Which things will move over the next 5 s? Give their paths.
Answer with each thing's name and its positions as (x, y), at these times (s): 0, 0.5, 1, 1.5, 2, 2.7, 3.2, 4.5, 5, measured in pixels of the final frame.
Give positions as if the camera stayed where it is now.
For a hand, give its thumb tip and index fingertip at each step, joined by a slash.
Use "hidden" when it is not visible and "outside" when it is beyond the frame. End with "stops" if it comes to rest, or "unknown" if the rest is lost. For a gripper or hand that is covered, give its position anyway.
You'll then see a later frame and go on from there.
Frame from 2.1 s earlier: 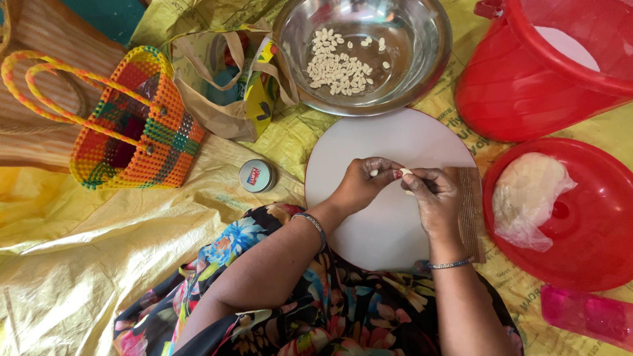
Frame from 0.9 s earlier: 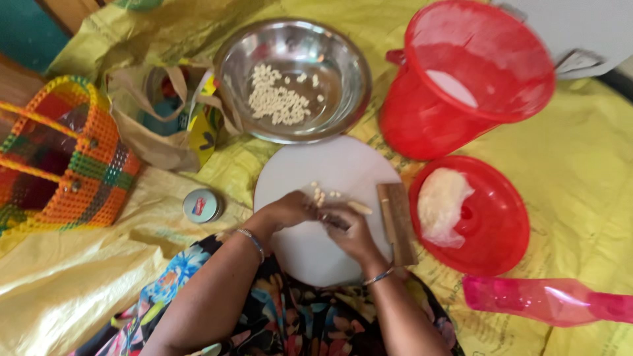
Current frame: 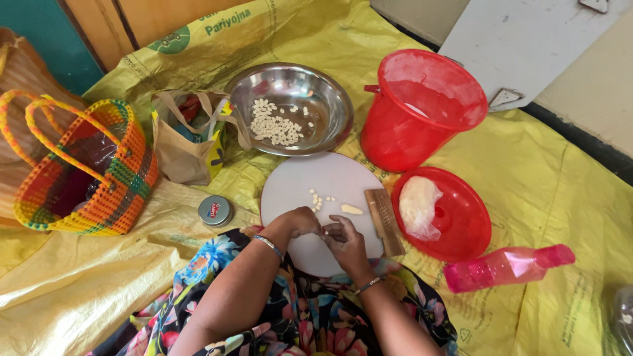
left hand: (320, 234)/(309, 232) (281, 192)/(283, 201) (220, 231)/(214, 235) (200, 233)/(195, 235) outside (227, 284)/(200, 300) (230, 226)/(228, 223) (277, 168)/(276, 168) (299, 197)/(308, 195)
right hand: (322, 235)/(330, 217) (324, 238)/(324, 232) (329, 242)/(327, 235) (336, 227)/(337, 224) (351, 217)/(350, 220) (354, 210)/(353, 214) (333, 205)/(331, 207) (333, 201)/(335, 196) (322, 211)/(324, 205)

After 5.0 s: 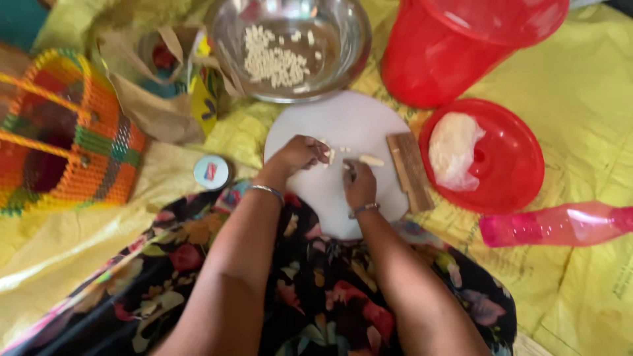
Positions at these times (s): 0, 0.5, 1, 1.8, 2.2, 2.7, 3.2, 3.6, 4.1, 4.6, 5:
small dough piece: hidden hidden (317, 145) (323, 125) (324, 130) (335, 112) (339, 103) (337, 96) (344, 93) (350, 95) (344, 102)
left hand: (317, 154)/(327, 152) (322, 170)/(326, 156) (309, 143)/(311, 138) (313, 128)/(311, 118) (318, 130)/(312, 117) (310, 107)/(312, 100) (328, 107)/(331, 102) (327, 103)/(324, 91) (337, 103)/(334, 90) (344, 105)/(350, 90) (342, 105)/(349, 109)
right hand: (345, 170)/(346, 164) (374, 166)/(373, 161) (317, 130)/(311, 123) (322, 135)/(318, 118) (318, 139)/(313, 117) (340, 116)/(336, 112) (348, 106)/(348, 99) (352, 95)/(345, 92) (358, 93)/(356, 84) (360, 100)/(367, 87) (346, 113)/(351, 84)

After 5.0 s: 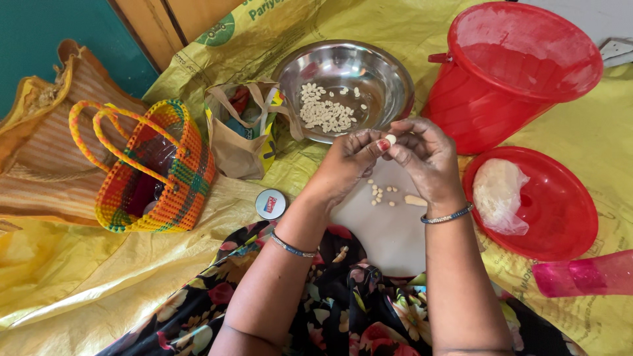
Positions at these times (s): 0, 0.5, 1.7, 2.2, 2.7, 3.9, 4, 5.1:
small dough piece: (390, 139) (388, 140) (393, 146) (401, 149) (391, 157) (336, 159) (342, 167) hidden
small dough piece: hidden hidden hidden hidden hidden hidden (386, 189) (367, 146)
left hand: (388, 142)/(392, 146) (381, 145)/(389, 144) (385, 144)/(388, 146) (387, 148)/(388, 151) (381, 153)/(382, 159) (337, 142)/(342, 139) (337, 143)/(351, 150) (359, 151)/(369, 137)
right hand: (392, 148)/(397, 125) (391, 149)/(389, 133) (388, 151)/(392, 136) (396, 153)/(399, 137) (387, 163)/(391, 146) (385, 187)/(387, 185) (386, 178)/(386, 176) (363, 152)/(365, 140)

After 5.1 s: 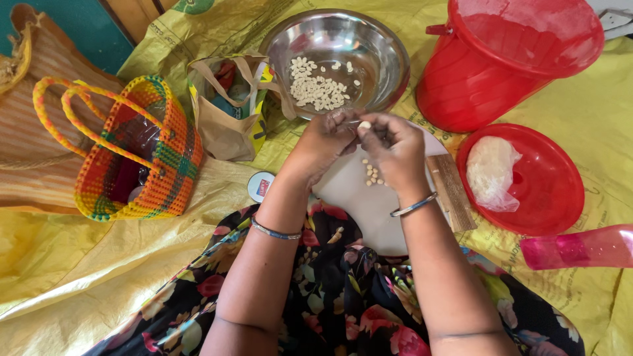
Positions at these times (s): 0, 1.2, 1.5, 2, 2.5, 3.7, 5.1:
small dough piece: (365, 126) (379, 117) (380, 116) (382, 114) (390, 114) (390, 134) hidden
left hand: (357, 131)/(368, 115) (371, 121)/(373, 111) (369, 124)/(378, 110) (373, 119)/(376, 109) (378, 116)/(386, 111) (383, 137)/(386, 136) (356, 128)/(350, 130)
right hand: (361, 132)/(363, 119) (391, 118)/(386, 116) (387, 122)/(390, 114) (383, 122)/(389, 112) (399, 122)/(398, 112) (385, 144)/(383, 101) (393, 178)/(390, 171)

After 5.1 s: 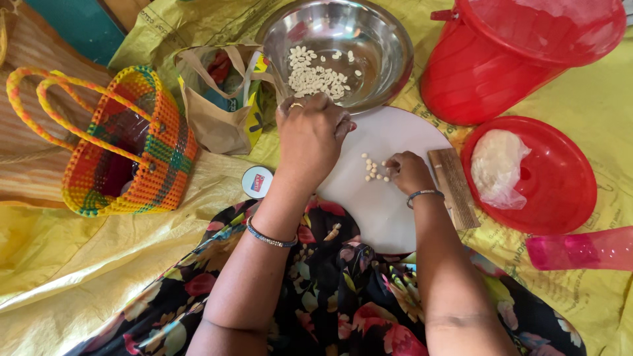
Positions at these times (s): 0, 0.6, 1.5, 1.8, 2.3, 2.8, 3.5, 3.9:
small dough piece: (385, 163) (378, 123) (374, 122) (378, 117) (391, 114) (390, 116) (395, 119) (383, 97)
left hand: (351, 123)/(345, 125) (360, 129)/(362, 117) (371, 129)/(373, 114) (371, 123)/(374, 114) (383, 133)/(386, 105) (382, 126)/(384, 104) (385, 127)/(392, 122) (376, 115)/(386, 102)
right hand: (391, 173)/(387, 166) (388, 129)/(382, 121) (401, 127)/(400, 102) (406, 113)/(403, 100) (405, 118)/(409, 107) (405, 121)/(408, 111) (406, 123)/(405, 113) (380, 134)/(384, 106)

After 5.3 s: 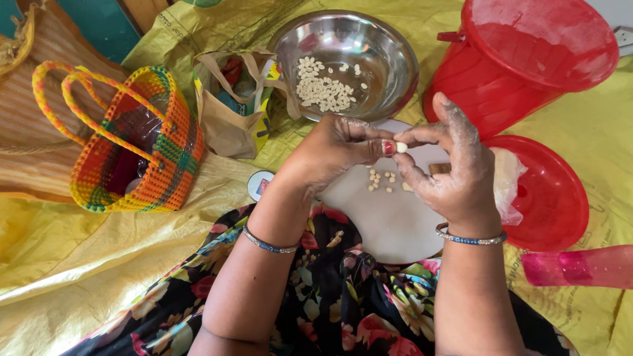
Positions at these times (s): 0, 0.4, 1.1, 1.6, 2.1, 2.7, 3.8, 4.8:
elongated dough strip: (408, 186) (408, 186) (406, 175) (406, 171) (386, 143) (392, 149) (373, 226) (373, 226)
small dough piece: hidden hidden hidden hidden hidden (372, 134) (358, 162) (366, 154)
left hand: (384, 152)/(393, 141) (395, 145)/(396, 147) (370, 134)/(370, 138) (377, 154)/(373, 148) (381, 149)/(372, 132) (376, 138)/(370, 130) (359, 165)/(359, 164) (360, 157)/(361, 153)
right hand: (397, 154)/(443, 94) (399, 151)/(435, 95) (385, 183)/(382, 174) (397, 177)/(403, 170) (383, 154)/(389, 131) (383, 155)/(390, 142) (364, 170)/(364, 157) (371, 160)/(380, 147)

